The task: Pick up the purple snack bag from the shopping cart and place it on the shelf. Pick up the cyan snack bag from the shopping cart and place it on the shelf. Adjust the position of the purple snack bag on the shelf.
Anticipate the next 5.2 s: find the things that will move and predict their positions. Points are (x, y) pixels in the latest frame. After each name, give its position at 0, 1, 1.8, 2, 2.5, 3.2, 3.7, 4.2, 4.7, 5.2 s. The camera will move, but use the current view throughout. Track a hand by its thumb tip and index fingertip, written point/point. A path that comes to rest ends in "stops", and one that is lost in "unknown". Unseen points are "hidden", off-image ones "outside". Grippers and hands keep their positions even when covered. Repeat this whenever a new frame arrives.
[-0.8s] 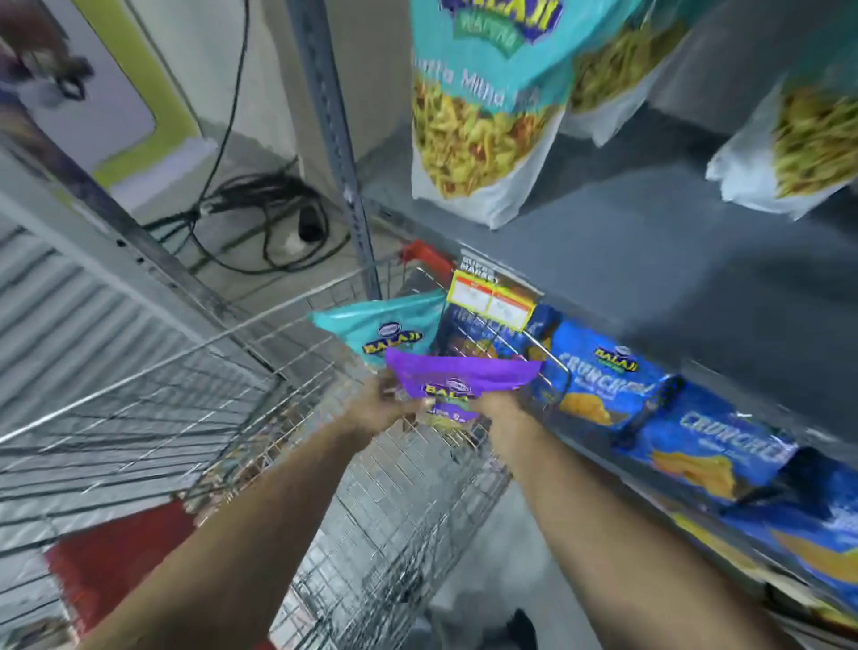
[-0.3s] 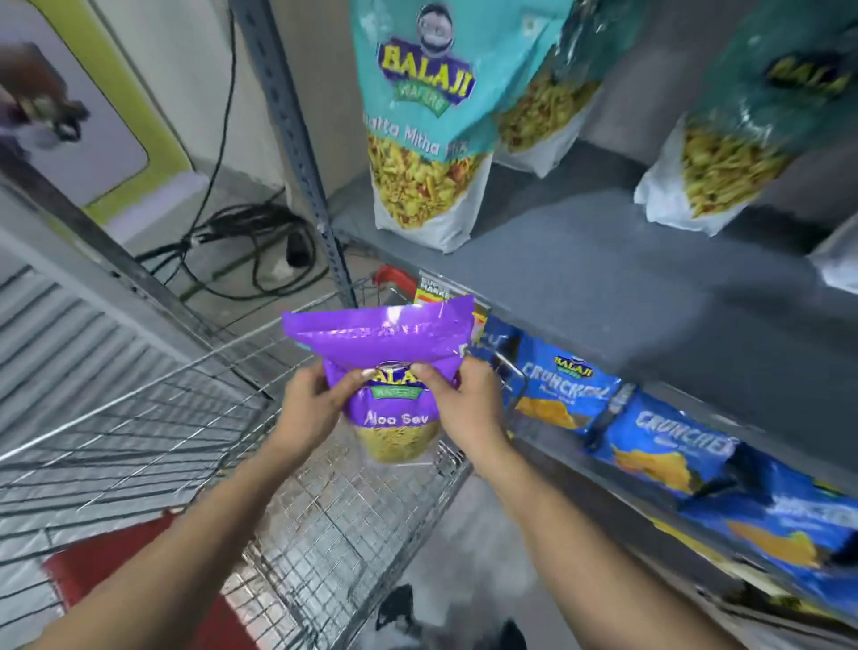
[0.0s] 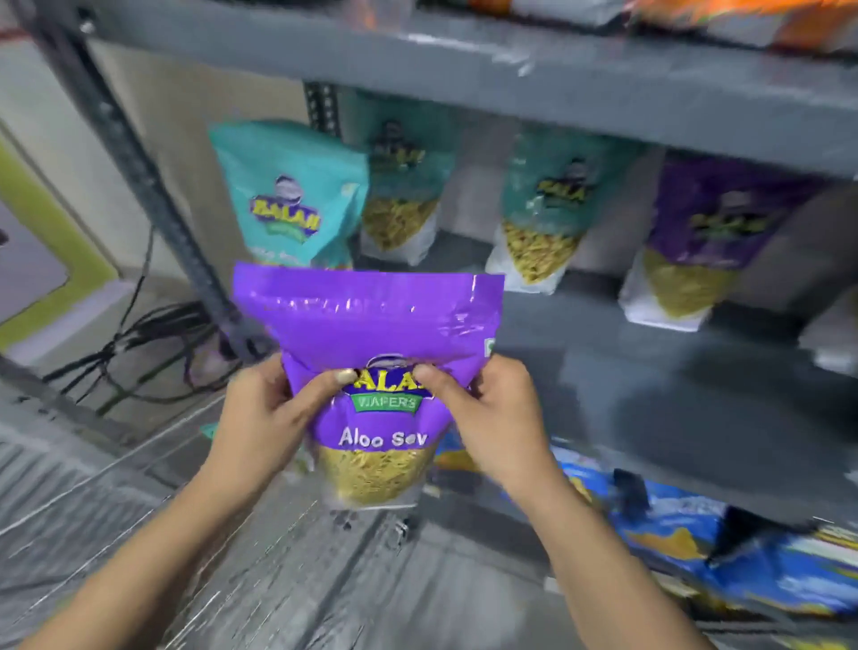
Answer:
purple Aloo Sev snack bag: (377, 382) (770, 320) stops
cyan Khatta Mitha snack bag: (273, 440) (273, 440) (272, 437) (261, 456) (245, 420) (485, 256) (490, 259) (482, 277) stops
left hand: (353, 371)/(349, 366) (594, 349)/(580, 323) (247, 448)/(242, 445) (230, 448)/(234, 462) (203, 365)/(213, 388) (449, 180)/(446, 177) (452, 320)/(443, 293) (437, 345)/(433, 320) (432, 340)/(406, 301) (627, 381)/(612, 352)
right hand: (416, 366)/(424, 378) (752, 368)/(765, 367) (294, 429)/(309, 422) (292, 439)/(304, 451) (311, 404)/(342, 449) (566, 212)/(568, 213) (483, 349)/(503, 316) (461, 365)/(496, 323) (472, 374)/(514, 322) (713, 415)/(751, 397)

